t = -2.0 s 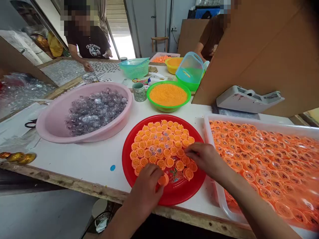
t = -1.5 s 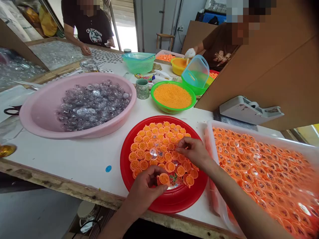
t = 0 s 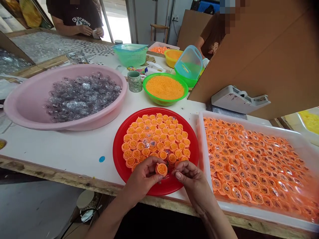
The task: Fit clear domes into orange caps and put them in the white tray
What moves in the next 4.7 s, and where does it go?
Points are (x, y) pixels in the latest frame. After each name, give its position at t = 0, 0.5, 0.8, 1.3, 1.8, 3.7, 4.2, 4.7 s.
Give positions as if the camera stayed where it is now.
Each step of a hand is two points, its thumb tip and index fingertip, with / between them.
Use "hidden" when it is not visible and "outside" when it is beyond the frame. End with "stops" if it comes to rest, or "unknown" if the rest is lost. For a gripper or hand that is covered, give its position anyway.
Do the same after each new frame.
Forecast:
orange cap: (161, 169) (167, 172) (169, 180) (168, 175) (171, 176) (175, 174) (255, 157) hidden
clear plastic dome: (173, 171) (173, 172) (170, 180) (169, 174) (171, 174) (175, 170) (255, 155) hidden
left hand: (165, 174)/(166, 166) (170, 178)/(172, 171) (170, 185)/(175, 183) (174, 183)/(177, 169) (175, 180)/(177, 174) (174, 177)/(178, 172) unknown
right hand: (175, 173)/(176, 170) (173, 174)/(174, 171) (171, 179)/(170, 179) (174, 178)/(173, 179) (175, 177)/(177, 179) (179, 180)/(175, 175) (252, 150)/(255, 153) (226, 151)/(224, 148)

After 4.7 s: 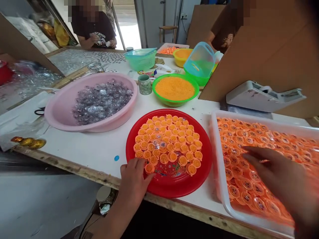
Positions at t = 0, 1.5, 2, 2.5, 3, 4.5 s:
orange cap: (150, 169) (154, 168) (163, 166) (175, 173) (175, 176) (181, 177)
clear plastic dome: hidden hidden (172, 162) (185, 173) (185, 175) (183, 176)
left hand: (149, 171)/(148, 163) (152, 170)/(153, 162) (166, 170)/(163, 159) (181, 176)/(178, 167) (182, 181)/(180, 172) (179, 183)/(184, 170)
right hand: (245, 155)/(244, 152) (156, 148)/(152, 148) (173, 156)/(174, 154) (188, 174)/(188, 169) (187, 178)/(189, 175) (186, 180)/(189, 180)

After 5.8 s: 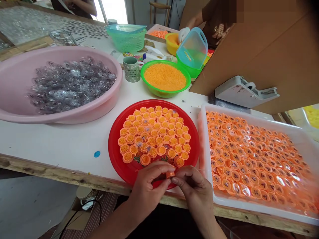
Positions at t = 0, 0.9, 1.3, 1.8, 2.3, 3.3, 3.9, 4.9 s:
orange cap: (170, 175) (174, 178) (172, 172) (261, 151) hidden hidden hidden hidden
clear plastic dome: (170, 173) (174, 175) (172, 169) (261, 149) hidden hidden hidden hidden
orange cap: (145, 159) (145, 159) (145, 159) (145, 159) (144, 159) (152, 166) (162, 166) (166, 177)
clear plastic dome: hidden hidden hidden hidden hidden (161, 165) (174, 166) (166, 176)
left hand: (170, 179)/(177, 171) (168, 179)/(178, 173) (164, 173)/(169, 164) unknown
right hand: (174, 177)/(177, 179) (177, 183)/(178, 174) (175, 178)/(175, 173) (257, 145)/(259, 150) unknown

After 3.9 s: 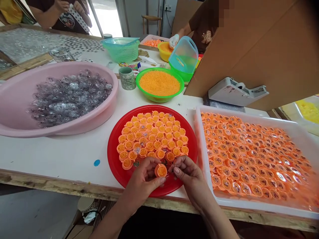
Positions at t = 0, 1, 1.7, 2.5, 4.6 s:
orange cap: (161, 171) (165, 181) (167, 176) (167, 181) hidden
clear plastic dome: (171, 169) (165, 180) (166, 176) (167, 180) hidden
left hand: (166, 176)/(162, 164) (165, 175)/(173, 187) (164, 173)/(174, 169) (162, 177)/(170, 189) (128, 167)/(128, 159)
right hand: (173, 168)/(175, 165) (167, 179)/(167, 181) (168, 180)/(171, 180) (168, 180)/(173, 180) (195, 158)/(192, 155)

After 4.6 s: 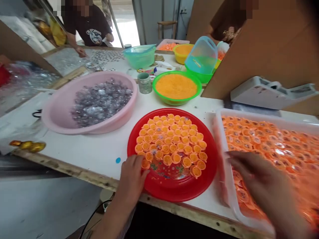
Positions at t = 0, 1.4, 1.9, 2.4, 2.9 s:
orange cap: (145, 163) (177, 175) (181, 181) stops
clear plastic dome: hidden (186, 175) (185, 181) (184, 182) (184, 179)
left hand: (145, 167)/(145, 159) (182, 183)/(182, 172) (185, 188)/(187, 169) (183, 187)/(189, 168) (187, 186)/(190, 174)
right hand: (215, 166)/(211, 161) (189, 173)/(190, 170) (185, 181)/(187, 181) (188, 179)/(187, 180) (191, 181)/(189, 182)

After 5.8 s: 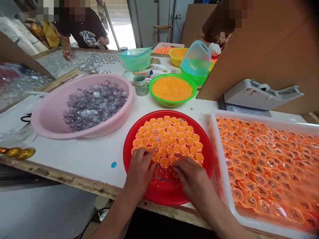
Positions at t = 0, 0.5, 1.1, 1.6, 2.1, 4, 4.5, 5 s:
orange cap: hidden hidden (176, 171) (175, 172) (182, 177) (185, 174) (217, 162) hidden
clear plastic dome: hidden hidden (191, 168) (190, 180) (188, 177) (185, 171) (217, 160) hidden
right hand: (181, 164)/(175, 165) (154, 152)/(158, 145) (190, 166)/(191, 164) (192, 177)/(193, 178) (191, 177)/(191, 176) (185, 180)/(187, 175) (220, 164)/(220, 163) (284, 154)/(287, 157)

